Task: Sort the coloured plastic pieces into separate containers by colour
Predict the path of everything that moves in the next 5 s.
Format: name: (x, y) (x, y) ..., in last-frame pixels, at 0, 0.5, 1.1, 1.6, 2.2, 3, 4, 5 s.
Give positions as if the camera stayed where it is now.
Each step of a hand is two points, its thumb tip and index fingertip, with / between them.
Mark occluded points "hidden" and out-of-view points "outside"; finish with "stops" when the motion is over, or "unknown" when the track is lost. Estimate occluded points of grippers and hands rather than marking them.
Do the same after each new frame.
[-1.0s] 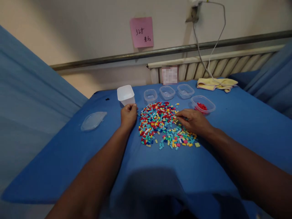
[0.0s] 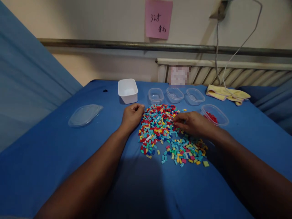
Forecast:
right hand: (177, 125)/(174, 125) (214, 112)/(212, 112) (184, 125)/(177, 127) (183, 127)/(180, 128) (183, 130)/(180, 131) (182, 129)/(179, 129) (182, 127)/(179, 128) (179, 130)/(175, 133)

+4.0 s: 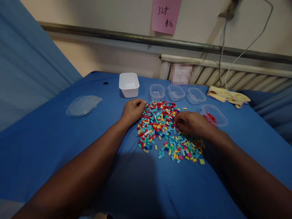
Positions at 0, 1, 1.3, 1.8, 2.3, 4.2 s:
right hand: (180, 124)/(177, 125) (177, 128)/(173, 130) (178, 128)/(174, 130) (181, 127)/(176, 128) (217, 115)/(215, 116) (182, 116)/(177, 117)

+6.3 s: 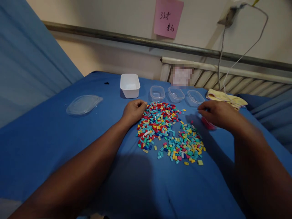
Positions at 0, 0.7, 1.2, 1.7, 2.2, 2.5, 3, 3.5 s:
right hand: (200, 113)/(197, 112) (185, 123)/(181, 123) (183, 117)/(180, 116) (180, 122)/(176, 122) (182, 121)/(179, 120) (212, 112)/(211, 112) (174, 124)/(170, 125) (178, 127)/(175, 128)

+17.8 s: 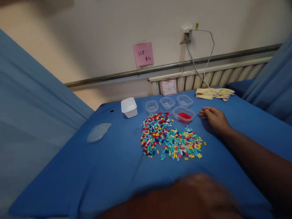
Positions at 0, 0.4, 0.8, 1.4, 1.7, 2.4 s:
left hand: (220, 216)/(229, 202) (163, 142)/(163, 130) (156, 131)/(157, 124) (200, 149)/(198, 136) (185, 162)/(187, 147) (172, 165)/(170, 145)
right hand: (202, 110)/(200, 110) (200, 110)/(199, 111) (200, 108)/(199, 111) (203, 108)/(201, 111) (209, 105)/(205, 111) (177, 150)/(171, 137)

